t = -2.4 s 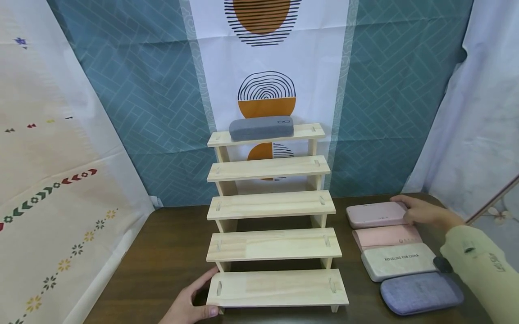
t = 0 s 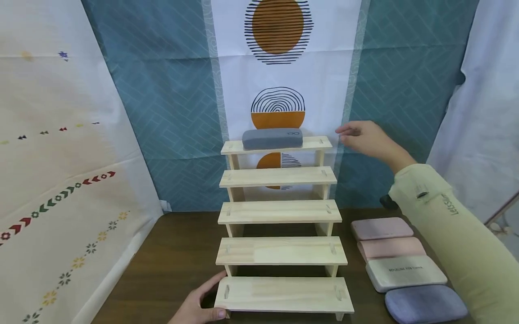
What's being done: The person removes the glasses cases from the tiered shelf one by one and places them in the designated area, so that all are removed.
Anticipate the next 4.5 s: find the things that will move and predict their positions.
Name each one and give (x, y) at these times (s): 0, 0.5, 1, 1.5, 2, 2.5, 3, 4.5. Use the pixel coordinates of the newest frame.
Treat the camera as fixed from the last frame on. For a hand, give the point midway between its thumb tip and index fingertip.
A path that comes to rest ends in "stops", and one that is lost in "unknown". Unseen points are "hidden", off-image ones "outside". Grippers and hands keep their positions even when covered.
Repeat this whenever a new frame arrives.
gray-blue glasses case: (272, 139) (272, 139) (274, 138) (283, 138) (294, 134) (317, 129) (337, 133) (372, 162)
right hand: (336, 135) (292, 132) (288, 134) (298, 132) (309, 129) (333, 125) (353, 130) (389, 160)

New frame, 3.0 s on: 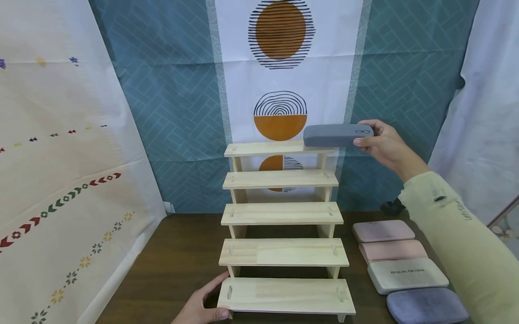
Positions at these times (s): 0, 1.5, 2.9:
gray-blue glasses case: (338, 136) (373, 164) (367, 207)
right hand: (354, 133) (390, 163) (376, 202)

